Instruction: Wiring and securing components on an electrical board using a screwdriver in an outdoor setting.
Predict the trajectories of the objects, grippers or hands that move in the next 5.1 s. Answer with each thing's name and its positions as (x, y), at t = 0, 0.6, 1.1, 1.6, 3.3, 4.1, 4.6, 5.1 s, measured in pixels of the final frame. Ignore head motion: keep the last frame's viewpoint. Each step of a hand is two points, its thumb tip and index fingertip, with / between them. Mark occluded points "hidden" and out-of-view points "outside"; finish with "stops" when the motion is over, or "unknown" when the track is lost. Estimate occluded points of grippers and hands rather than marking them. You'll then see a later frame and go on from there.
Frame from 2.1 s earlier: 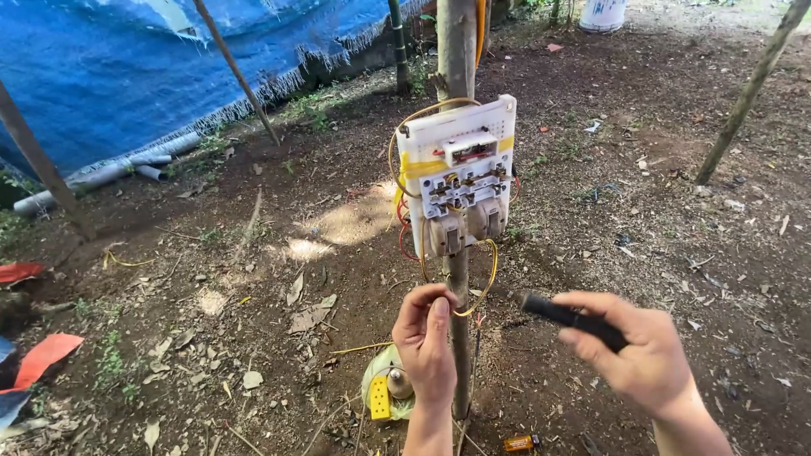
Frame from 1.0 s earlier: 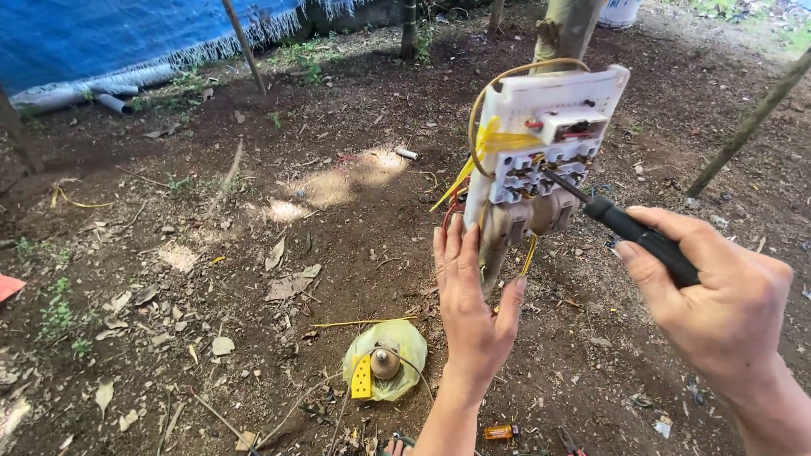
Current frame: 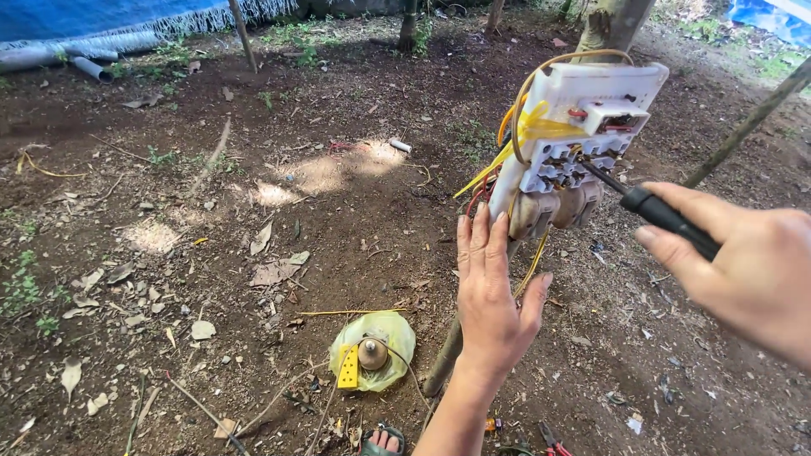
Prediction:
black-handled screwdriver: (649, 206) (631, 190) (641, 186) (650, 194) (734, 287) (751, 307) (762, 309) (755, 313)
left hand: (546, 271)/(497, 216) (553, 274)/(500, 214) (546, 275)/(504, 219) (543, 274)/(503, 221) (596, 162)/(602, 142) (571, 169)/(574, 154) (576, 169)/(580, 158) (591, 167)/(574, 155)
right hand: (646, 233)/(649, 185) (668, 207)/(646, 168) (674, 200)/(647, 187) (657, 218)/(676, 190) outside/(809, 326) (810, 328)/outside outside outside

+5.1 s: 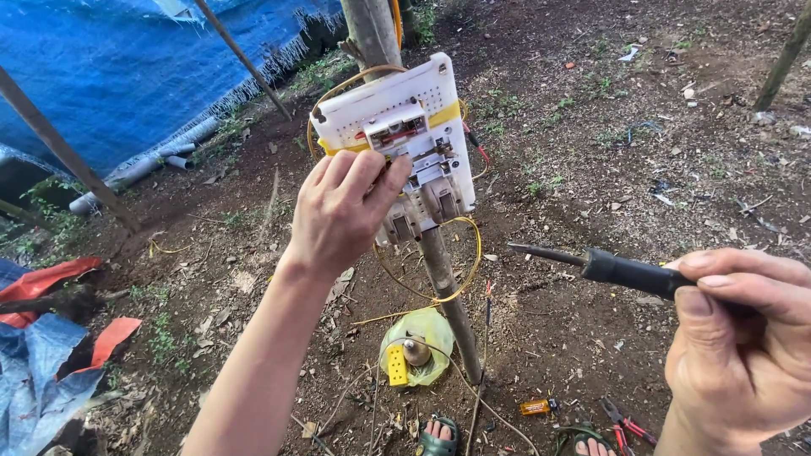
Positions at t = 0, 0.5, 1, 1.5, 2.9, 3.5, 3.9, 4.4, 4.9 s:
black-handled screwdriver: (627, 274) (634, 273) (637, 276) (644, 276) (637, 279) (642, 279) stops
left hand: (407, 174)/(388, 168) (397, 166)/(388, 176) (397, 173)/(385, 175) (387, 178)/(393, 159) (391, 163)/(386, 167) (400, 164)/(379, 184) (395, 170)/(391, 170) (392, 174)/(394, 155) (398, 170)/(392, 160)
right hand: (687, 285)/(720, 289) (701, 293)/(726, 292) (707, 295)/(731, 298) (708, 293)/(735, 298) (710, 294)/(735, 296) (715, 288)/(742, 295) (723, 293)/(747, 296) (731, 294)/(753, 296) (728, 293)/(748, 292)

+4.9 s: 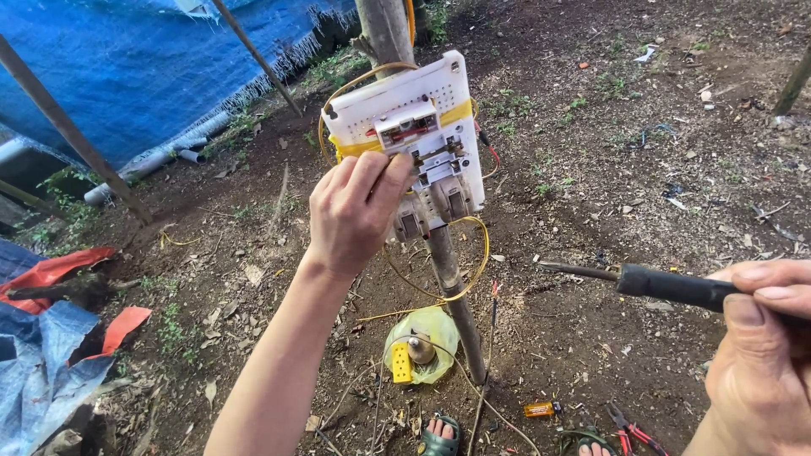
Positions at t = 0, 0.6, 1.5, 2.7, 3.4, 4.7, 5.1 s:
black-handled screwdriver: (660, 285) (655, 284) hidden hidden hidden hidden (660, 361)
left hand: (410, 168)/(405, 157) (367, 166)/(359, 161) (343, 281)/(346, 276) (343, 280)/(345, 274) (432, 298)/(433, 256) (333, 287)/(328, 284) (404, 373)/(407, 370)
right hand: (747, 301)/(768, 301) (739, 297)/(760, 297) (463, 172)/(451, 164) (448, 151)/(437, 143) (457, 304)/(446, 291) (737, 291)/(731, 277) (685, 358)/(677, 351)

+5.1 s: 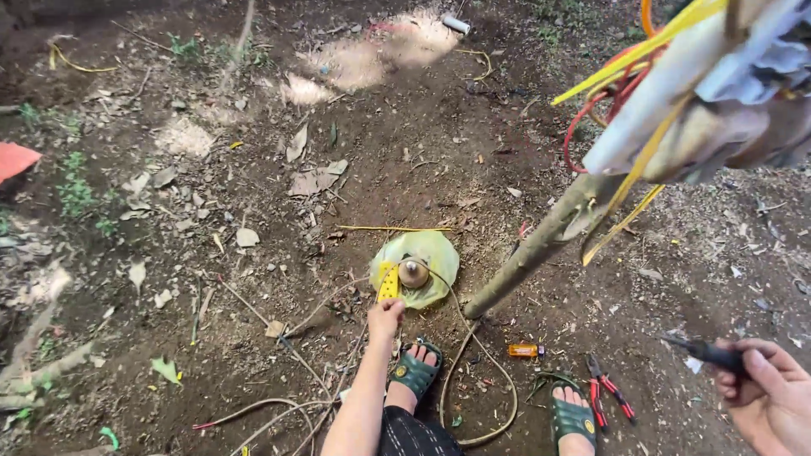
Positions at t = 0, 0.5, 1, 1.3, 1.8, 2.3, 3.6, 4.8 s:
black-handled screwdriver: (712, 355) (714, 366) (709, 364) (709, 352) outside outside outside outside
left hand: (400, 302)/(402, 299) (423, 290)/(426, 291) (422, 296)/(426, 289) (419, 295)/(420, 288) (453, 247)/(456, 237) (579, 220)/(579, 182) (639, 226)/(626, 179) (651, 267)/(636, 244)
right hand: (745, 358)/(739, 351) (753, 370)/(743, 361) (747, 368)/(738, 360) (746, 354)/(733, 344) outside outside outside outside

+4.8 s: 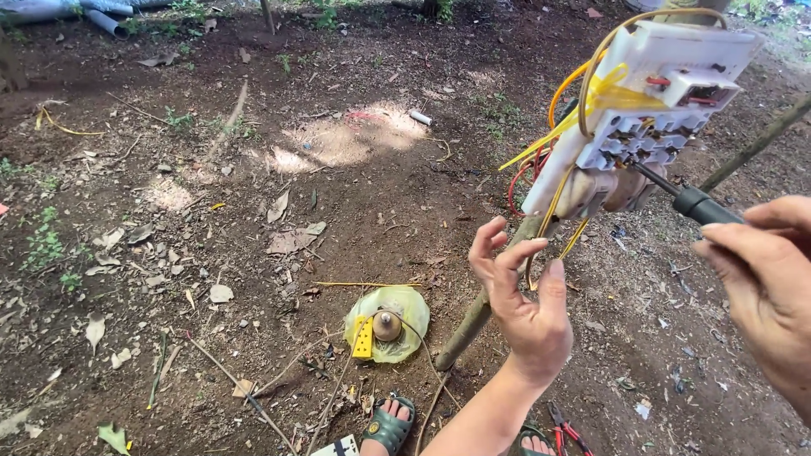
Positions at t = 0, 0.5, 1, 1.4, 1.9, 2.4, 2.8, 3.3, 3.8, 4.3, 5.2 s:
black-handled screwdriver: (699, 208) (704, 203) (758, 224) (563, 275) (550, 288) stops
left hand: (557, 261)/(545, 245) (578, 271)/(574, 255) (616, 282)/(618, 255) (538, 254)/(560, 244) (538, 258)/(556, 251) stops
right hand: (703, 249)/(713, 226) (718, 230)/(726, 199) (776, 223)/(748, 206) (656, 185)/(674, 177) (648, 161)/(644, 158) (653, 160)/(665, 146) (647, 160)/(662, 148) (704, 181)/(651, 158) (646, 160)/(667, 150) (642, 161)/(657, 150) (648, 159)/(655, 155)

